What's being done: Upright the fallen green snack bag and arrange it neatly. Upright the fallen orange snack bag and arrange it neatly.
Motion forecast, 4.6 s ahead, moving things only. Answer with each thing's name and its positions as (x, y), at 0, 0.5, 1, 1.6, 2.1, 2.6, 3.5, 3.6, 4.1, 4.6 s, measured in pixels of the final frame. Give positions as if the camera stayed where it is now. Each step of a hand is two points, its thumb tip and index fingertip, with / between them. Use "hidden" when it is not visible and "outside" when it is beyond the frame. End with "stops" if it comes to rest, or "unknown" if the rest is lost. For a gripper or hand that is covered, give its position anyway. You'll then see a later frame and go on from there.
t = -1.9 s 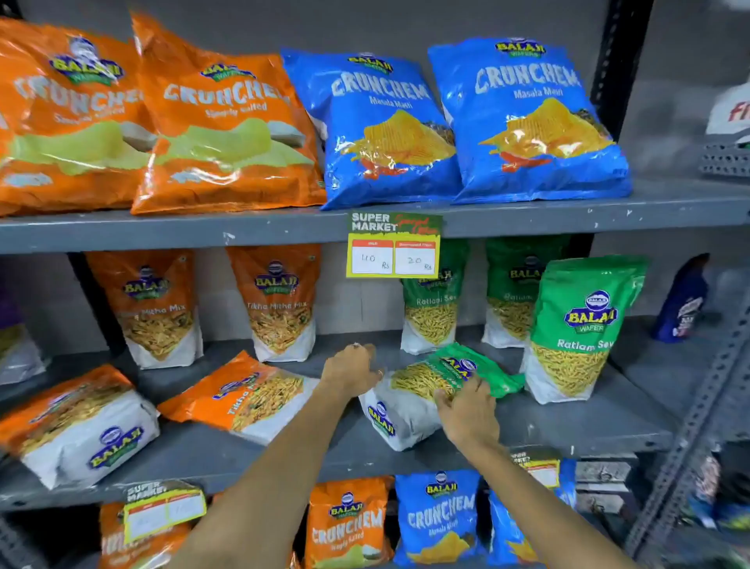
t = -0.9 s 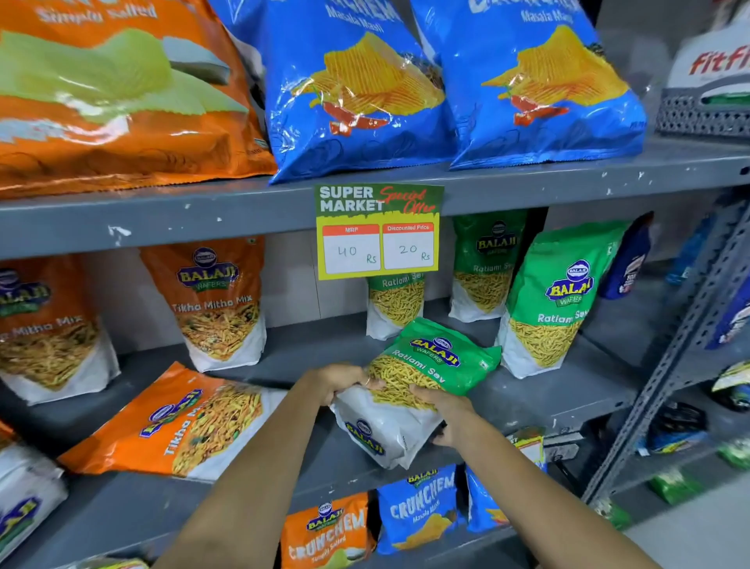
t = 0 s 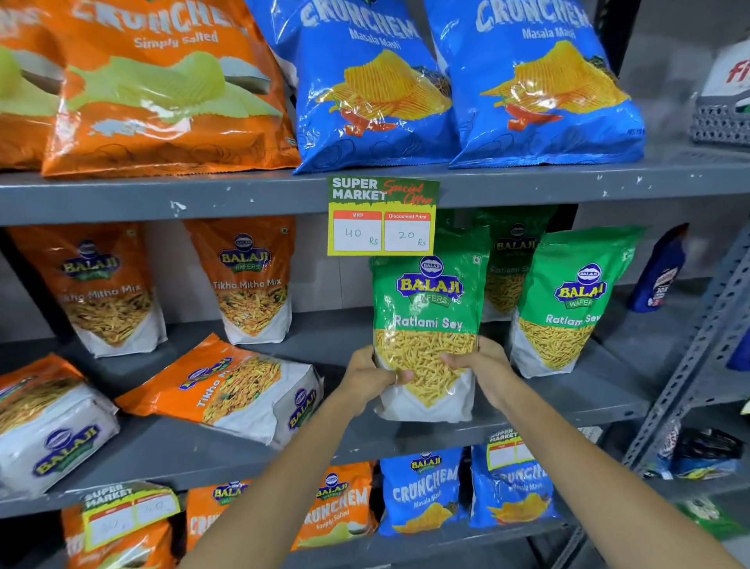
green Ratlami Sev snack bag: (428, 326) (440, 316) stops
orange Tikha Mitha Mix snack bag: (229, 389) (229, 389) (229, 389) (229, 389) (228, 391) (230, 392) (196, 367) (199, 364) (212, 339) (223, 339)
left hand: (410, 377)/(399, 359) (426, 368)/(408, 336) (383, 369)/(374, 342) (245, 407)/(229, 398) (250, 390)/(215, 406) (252, 402)/(243, 411) (203, 437)/(182, 404) (199, 436)/(179, 402) (182, 407)/(183, 369) (177, 397)/(190, 361)
right hand: (437, 360)/(445, 340) (450, 350)/(459, 323) (473, 345)/(483, 321) (371, 372)/(356, 357) (287, 360)/(300, 379) (274, 373)/(296, 380) (259, 417)/(260, 384) (256, 421)/(255, 395) (234, 411)/(250, 376) (248, 405)/(267, 367)

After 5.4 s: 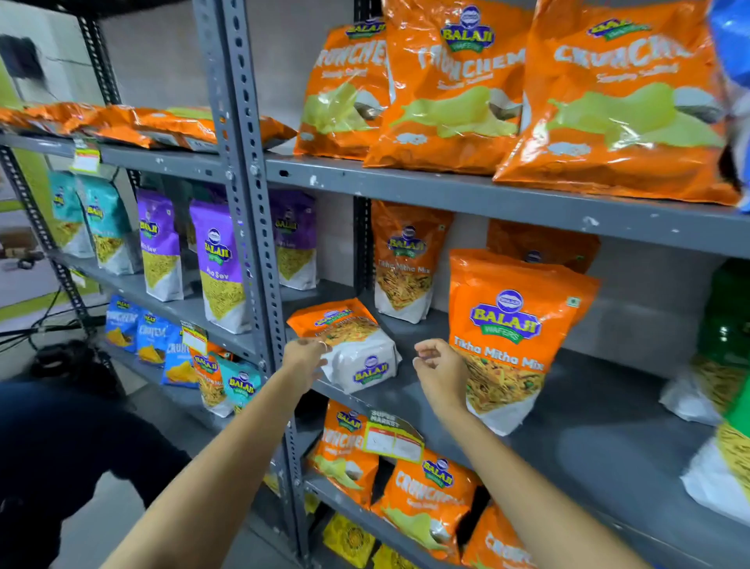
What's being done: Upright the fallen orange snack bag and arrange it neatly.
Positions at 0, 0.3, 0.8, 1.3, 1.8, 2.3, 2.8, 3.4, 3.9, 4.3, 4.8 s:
orange Tikha Mitha Mix snack bag: (345, 343) (344, 342) (344, 340) (358, 320) (368, 311) (376, 304) (378, 299) (365, 295) stops
left hand: (326, 348)/(330, 348) (331, 343)/(319, 353) (349, 348)/(343, 351) (355, 359)/(334, 346) (356, 361)/(331, 335) (348, 346)/(343, 312) (339, 321)/(350, 331) (334, 322)/(332, 332) (443, 371)/(442, 374) (466, 394)/(457, 384) (471, 390)/(460, 367)
right hand: (415, 360)/(412, 350) (381, 333)/(385, 342) (366, 339)/(379, 348) (373, 368)/(383, 360) (381, 371)/(398, 357) (369, 359)/(394, 342) (366, 366)/(392, 348) (410, 366)/(420, 356) (500, 397)/(523, 400) (501, 408)/(518, 399) (506, 406)/(525, 393)

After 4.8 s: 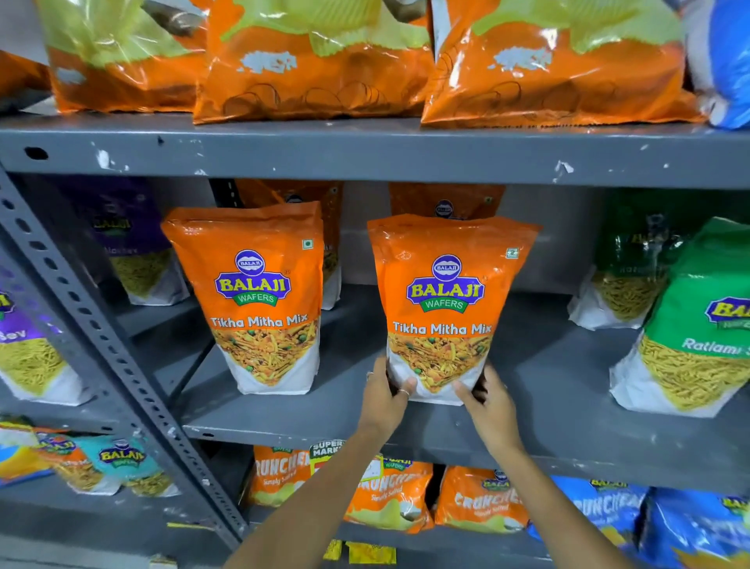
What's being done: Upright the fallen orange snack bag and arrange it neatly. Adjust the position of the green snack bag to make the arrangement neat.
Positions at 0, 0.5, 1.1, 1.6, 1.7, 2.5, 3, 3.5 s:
green Ratlami Sev snack bag: (697, 326) (697, 326) outside outside outside (747, 326) stops
orange Tikha Mitha Mix snack bag: (443, 310) (427, 312) stops
left hand: (417, 377)/(396, 352) (482, 376)/(478, 372) (642, 404)/(605, 371) (658, 411)/(627, 388) (661, 413)/(628, 388) outside outside outside
right hand: (456, 381)/(469, 359) (632, 378)/(633, 373) (712, 387)/(711, 377) (724, 393)/(740, 413) (725, 392)/(734, 412) outside outside outside

